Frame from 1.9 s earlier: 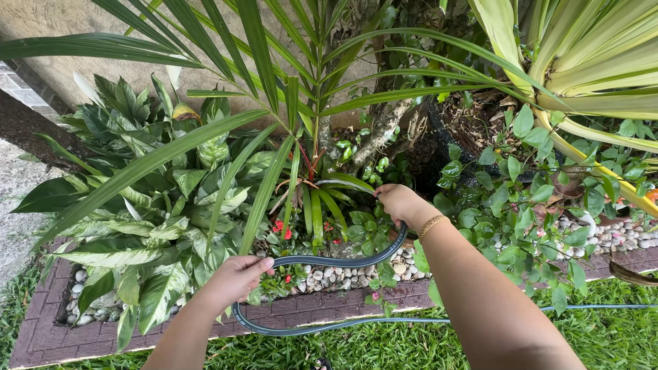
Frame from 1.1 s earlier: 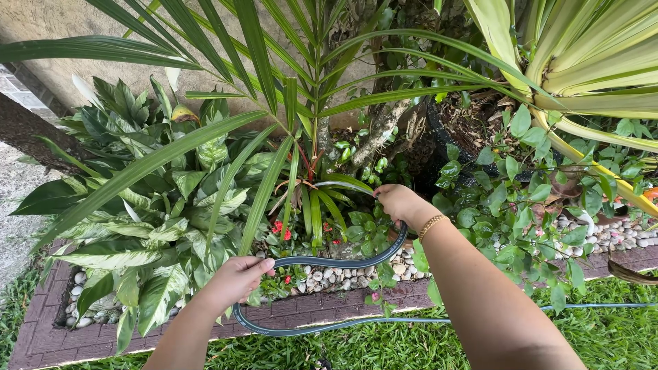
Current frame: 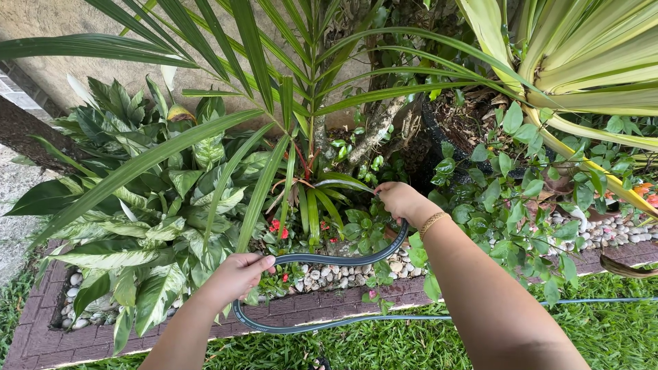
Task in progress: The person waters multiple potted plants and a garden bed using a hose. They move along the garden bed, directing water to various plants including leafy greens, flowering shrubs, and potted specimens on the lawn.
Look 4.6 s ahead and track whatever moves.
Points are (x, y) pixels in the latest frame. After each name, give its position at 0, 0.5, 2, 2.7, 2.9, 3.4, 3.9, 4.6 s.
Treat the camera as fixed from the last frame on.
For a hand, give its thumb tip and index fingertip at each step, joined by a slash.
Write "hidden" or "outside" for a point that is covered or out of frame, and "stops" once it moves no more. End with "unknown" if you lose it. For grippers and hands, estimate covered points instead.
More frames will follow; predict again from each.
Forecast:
blue-gray garden hose: (334, 261) (334, 261) (334, 263) (334, 263) (333, 263) (343, 264) (346, 261) (347, 259)
right hand: (388, 195)/(373, 196) (390, 196)/(372, 198) (389, 196)/(373, 198) (390, 197)/(373, 199) (390, 197)/(372, 199) (416, 232)/(406, 214) (420, 225)/(419, 218) (426, 222)/(411, 202)

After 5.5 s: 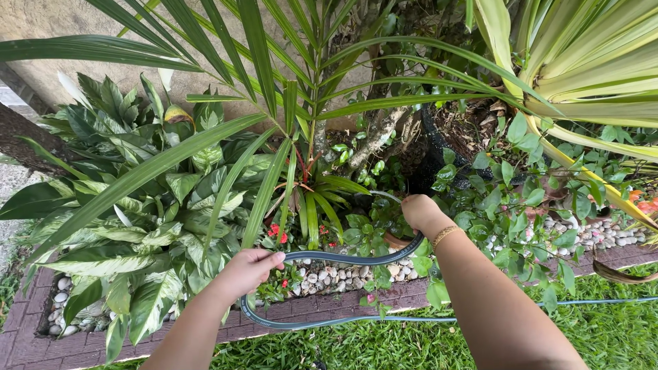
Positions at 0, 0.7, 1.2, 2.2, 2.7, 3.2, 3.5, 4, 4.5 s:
right hand: (421, 220)/(414, 211) (417, 220)/(408, 209) (416, 225)/(411, 217) (420, 225)/(414, 215) (408, 214)/(406, 208) (415, 223)/(410, 211) (408, 232)/(407, 219) (412, 243)/(410, 229) (420, 231)/(412, 221)

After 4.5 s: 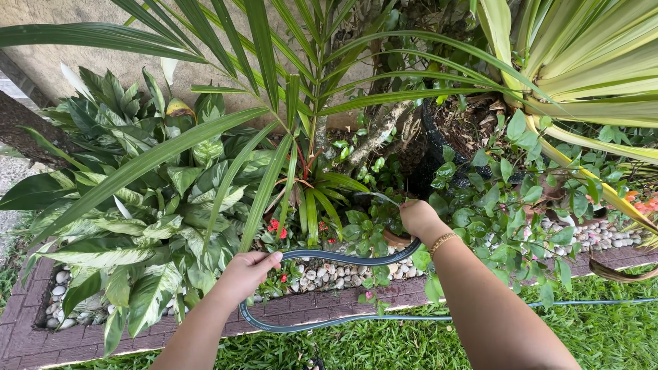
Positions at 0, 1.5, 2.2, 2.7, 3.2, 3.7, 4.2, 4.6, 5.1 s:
blue-gray garden hose: (344, 258) (344, 260) (341, 258) (341, 258) (341, 259) (342, 260) (337, 276) (297, 299) (298, 302)
left hand: (277, 257)/(280, 269) (276, 259)/(278, 271) (272, 260)/(275, 273) (273, 262)/(276, 273) (273, 263)/(276, 274) (273, 263)/(276, 275) (265, 274)/(269, 285) (213, 298)/(219, 312) (213, 307)/(221, 319)
right hand: (419, 230)/(411, 220) (413, 234)/(409, 214) (415, 239)/(408, 217) (417, 234)/(409, 213) (415, 233)/(409, 216) (415, 232)/(409, 214) (396, 237)/(385, 234) (366, 257)/(357, 260) (375, 269)/(367, 263)

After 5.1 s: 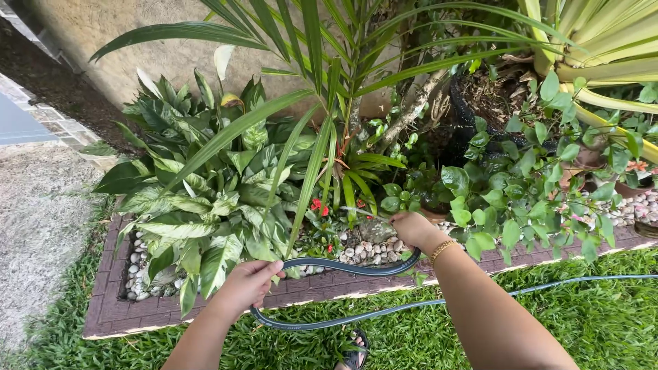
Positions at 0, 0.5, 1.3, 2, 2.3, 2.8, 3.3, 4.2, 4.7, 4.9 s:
blue-gray garden hose: (347, 267) (352, 265) (360, 264) (360, 262) (359, 262) (360, 264) (358, 267) stops
left hand: (279, 265)/(285, 277) (290, 258)/(294, 271) (299, 255)/(304, 267) (299, 252)/(303, 265) (299, 249)/(298, 265) (298, 251)/(299, 268) (295, 257)/(300, 269) stops

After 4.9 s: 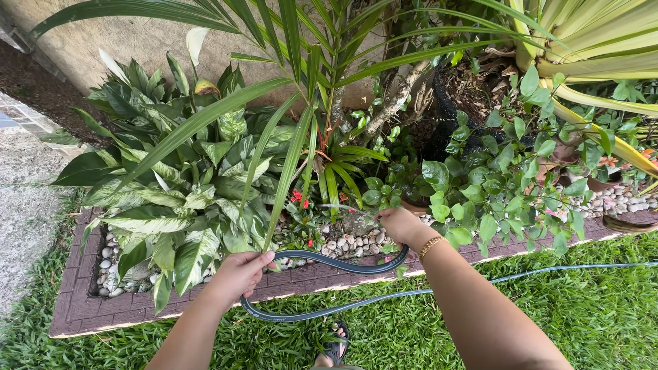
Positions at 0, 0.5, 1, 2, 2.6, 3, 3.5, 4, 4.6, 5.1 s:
blue-gray garden hose: (336, 264) (336, 265) (331, 270) (314, 283) (324, 282) (329, 282) (331, 281) (332, 279) stops
left hand: (271, 255)/(276, 268) (271, 255)/(275, 269) (264, 261)/(270, 273) (246, 273)/(253, 287) (256, 275)/(262, 287) (262, 273)/(267, 286) (265, 273)/(270, 285) (268, 270)/(272, 282) stops
right hand: (400, 228)/(386, 225) (389, 219)/(374, 224) (381, 224)/(365, 228) (361, 230)/(345, 232) (376, 232)/(361, 233) (382, 231)/(365, 232) (385, 232)/(368, 230) (383, 232)/(370, 226) (379, 225)/(367, 221) (382, 224)/(368, 220)

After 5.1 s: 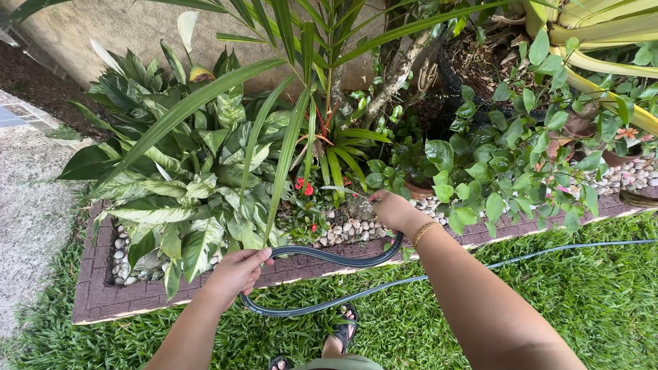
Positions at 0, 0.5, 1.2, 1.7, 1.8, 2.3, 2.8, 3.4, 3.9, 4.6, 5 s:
blue-gray garden hose: (333, 258) (334, 259) (334, 259) (334, 259) (334, 259) (335, 261) (332, 265) (327, 272) (304, 309) outside outside
left hand: (268, 252)/(273, 264) (268, 252)/(274, 265) (268, 252)/(273, 265) (268, 253)/(273, 266) (268, 253)/(274, 266) (269, 255)/(274, 267) (266, 258)/(270, 271) (259, 267)/(265, 278) (230, 304)/(236, 317) (234, 347)/(240, 360) outside
right hand: (383, 207)/(369, 204) (381, 206)/(369, 204) (381, 206)/(370, 204) (383, 207)/(370, 205) (383, 207)/(370, 205) (385, 210)/(372, 205) (383, 213)/(371, 210) (382, 220)/(371, 215) (373, 254)/(373, 250) (413, 333)/(413, 310) (396, 366)/(393, 344)

